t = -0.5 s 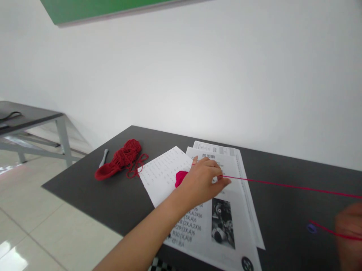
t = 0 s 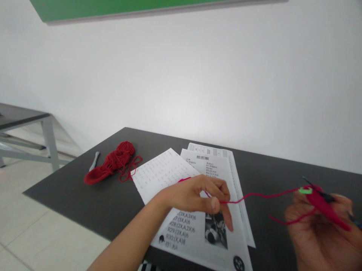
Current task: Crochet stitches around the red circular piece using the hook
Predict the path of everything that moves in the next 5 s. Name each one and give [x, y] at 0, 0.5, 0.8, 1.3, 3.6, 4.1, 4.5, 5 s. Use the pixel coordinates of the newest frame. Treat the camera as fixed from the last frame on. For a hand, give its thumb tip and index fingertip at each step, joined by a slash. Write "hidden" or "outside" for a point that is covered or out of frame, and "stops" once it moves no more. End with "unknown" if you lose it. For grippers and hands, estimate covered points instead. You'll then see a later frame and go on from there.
red circular crochet piece with green stitch marker: hidden [295, 201] [268, 205] [248, 210] [232, 220] [227, 218] [233, 222] [239, 222]
dark-handled crochet hook: hidden [316, 200] [297, 209] [276, 214] hidden hidden hidden [262, 210]
small pink-red yarn ball: [184, 182] [193, 191] [198, 196] [187, 187] stops
left hand: [230, 216]/[220, 236] [219, 165]/[205, 189] [216, 158]/[225, 164] [227, 189]/[230, 149] [243, 216]/[246, 204] [238, 211]/[238, 209] [252, 225]/[252, 215] [261, 229]/[246, 170]

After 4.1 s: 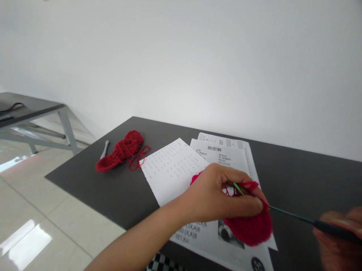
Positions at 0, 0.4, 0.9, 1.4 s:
red circular crochet piece with green stitch marker: [252, 222] [261, 229] [268, 229] [272, 228]
left hand: [268, 215]/[268, 212] [294, 239]/[289, 223] [309, 246]/[277, 164] [306, 239]/[275, 164]

